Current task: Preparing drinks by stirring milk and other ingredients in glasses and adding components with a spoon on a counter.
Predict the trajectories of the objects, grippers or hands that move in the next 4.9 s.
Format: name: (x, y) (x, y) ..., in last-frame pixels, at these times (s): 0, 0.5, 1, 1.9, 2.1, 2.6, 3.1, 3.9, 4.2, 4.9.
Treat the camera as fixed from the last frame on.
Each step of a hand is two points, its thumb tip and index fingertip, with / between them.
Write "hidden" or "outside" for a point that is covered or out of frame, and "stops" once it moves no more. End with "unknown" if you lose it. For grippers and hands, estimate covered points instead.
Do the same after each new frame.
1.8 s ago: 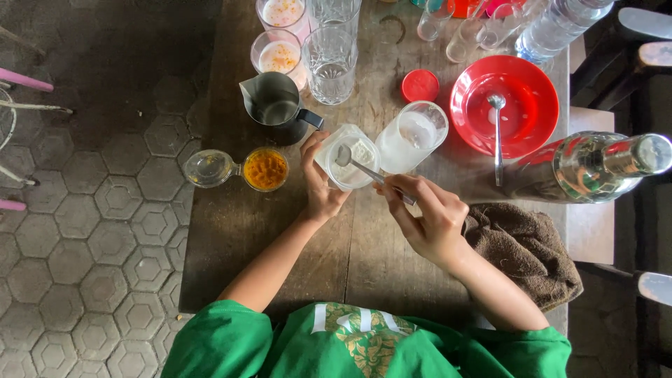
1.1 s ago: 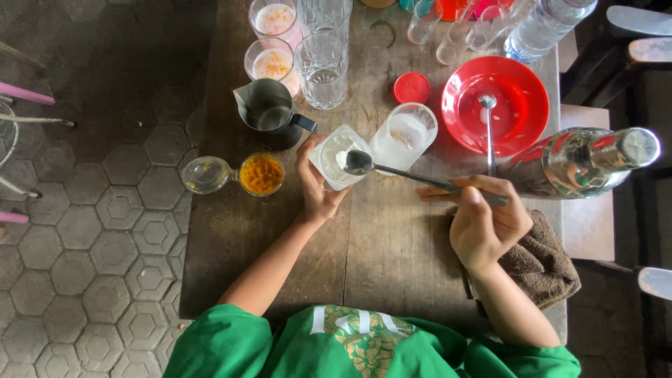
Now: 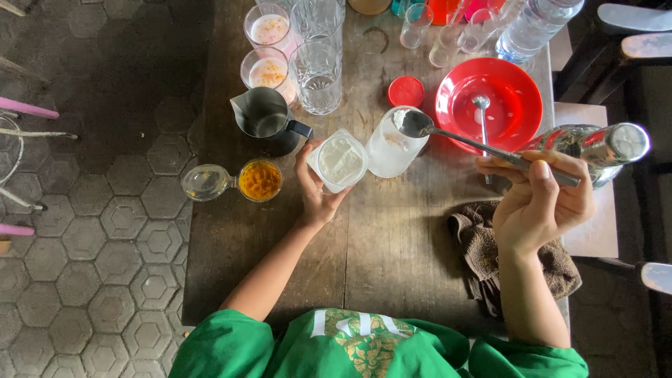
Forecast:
long metal bar spoon: (488, 150) (447, 170) (473, 177) (370, 182) (377, 177) (386, 177) (393, 176) (440, 165) (465, 157) (492, 145)
right hand: (541, 165)/(534, 161) (483, 196)/(471, 193) (523, 209)/(521, 193) (383, 191)/(383, 186) (394, 184)/(390, 180) (413, 183)/(407, 178) (424, 179)/(416, 175) (488, 172)/(482, 170) (523, 168)/(516, 165) (554, 160)/(543, 159)

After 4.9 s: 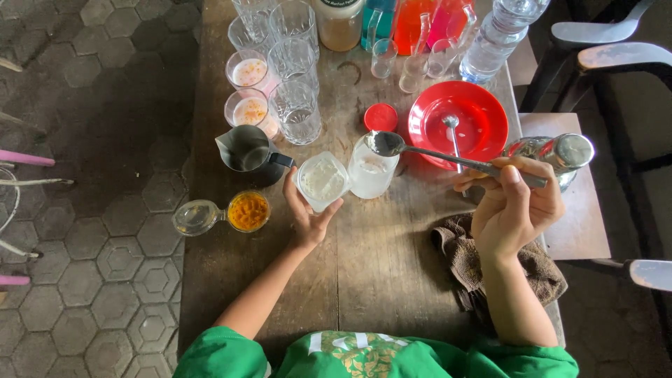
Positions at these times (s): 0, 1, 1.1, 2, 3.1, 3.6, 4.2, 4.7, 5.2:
long metal bar spoon: (456, 161) (430, 173) (449, 180) (344, 201) (459, 175) (431, 187) (354, 200) (347, 199) (356, 195)
right hand: (510, 170)/(502, 170) (478, 204)/(461, 189) (491, 204)/(485, 191) (356, 212)/(356, 204) (512, 195)/(502, 188) (466, 204)/(458, 200) (366, 212)/(366, 206) (360, 209)/(359, 204) (375, 202)/(370, 199)

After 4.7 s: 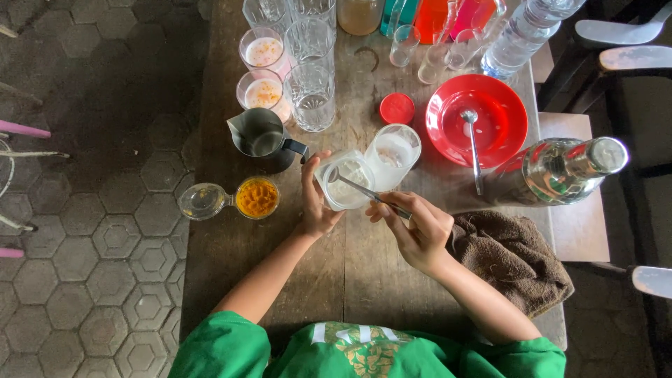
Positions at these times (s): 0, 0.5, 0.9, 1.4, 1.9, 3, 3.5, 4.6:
long metal bar spoon: (368, 193) (377, 189) (411, 180) (476, 167) (445, 175) (371, 194) (379, 188) (451, 193)
right hand: (381, 205)/(379, 199) (397, 198)/(392, 194) (462, 183)/(449, 180) (530, 183)/(517, 177) (487, 194)/(477, 191) (382, 209)/(385, 202) (394, 199)/(393, 194) (487, 221)/(482, 213)

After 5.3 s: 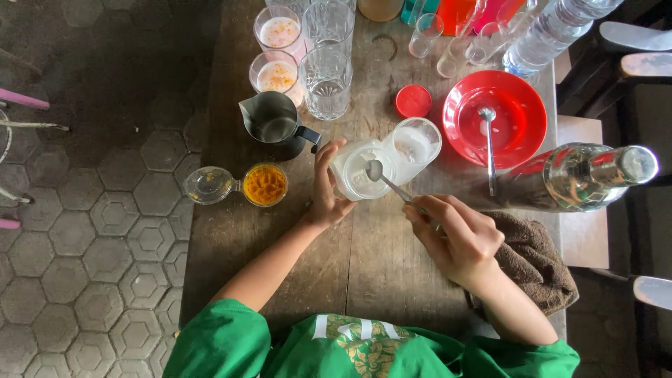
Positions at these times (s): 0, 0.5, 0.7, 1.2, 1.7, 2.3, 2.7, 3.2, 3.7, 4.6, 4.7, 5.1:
long metal bar spoon: (402, 194) (405, 183) (426, 181) (460, 183) (477, 203) (393, 181) (407, 175) (495, 182) (451, 187) (486, 190) (492, 194) (391, 189)
right hand: (413, 209)/(413, 205) (428, 195)/(425, 187) (463, 192)/(459, 185) (513, 229)/(500, 218) (530, 232)/(514, 220) (409, 191)/(406, 186) (434, 182)/(429, 177) (552, 200)/(541, 200) (474, 230)/(469, 221) (542, 233)/(532, 217) (563, 227)/(538, 212) (416, 219)/(404, 214)

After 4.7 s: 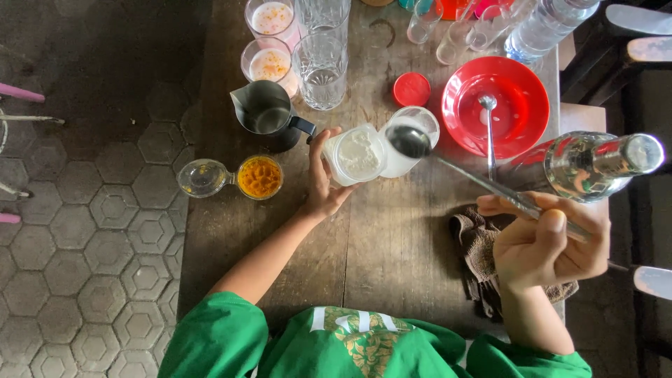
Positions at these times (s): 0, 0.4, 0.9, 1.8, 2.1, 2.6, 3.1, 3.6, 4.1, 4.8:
long metal bar spoon: (487, 186) (384, 182) (373, 185) (389, 185) (398, 185) (393, 176) (422, 184) (465, 172) (474, 189) (392, 178)
right hand: (560, 220)/(534, 204) (409, 212)/(397, 207) (381, 212)/(373, 212) (402, 203)/(398, 201) (412, 204)/(419, 197) (407, 192)/(413, 185) (451, 194)/(449, 186) (512, 217)/(508, 210) (521, 237)/(519, 225) (409, 193)/(412, 186)

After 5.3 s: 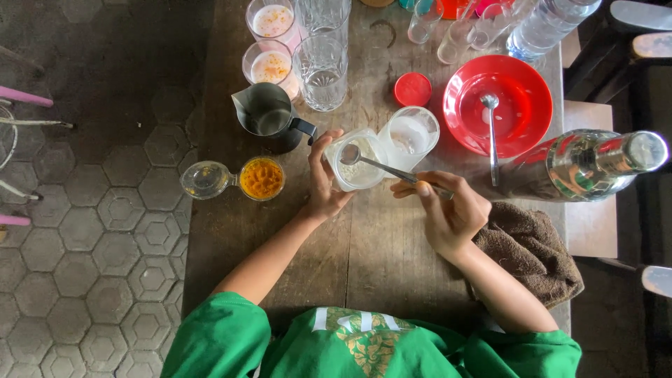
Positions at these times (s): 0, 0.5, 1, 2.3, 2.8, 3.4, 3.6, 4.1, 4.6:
long metal bar spoon: (397, 173) (438, 171) (455, 161) (387, 176) (413, 169) (486, 154) (511, 152) (461, 160) (406, 176)
right hand: (422, 185)/(416, 177) (496, 172)/(481, 173) (516, 197)/(494, 188) (401, 184)/(400, 176) (462, 172)/(451, 166) (554, 157)/(537, 161) (579, 170)/(567, 163) (511, 188)/(500, 183) (430, 189)/(434, 178)

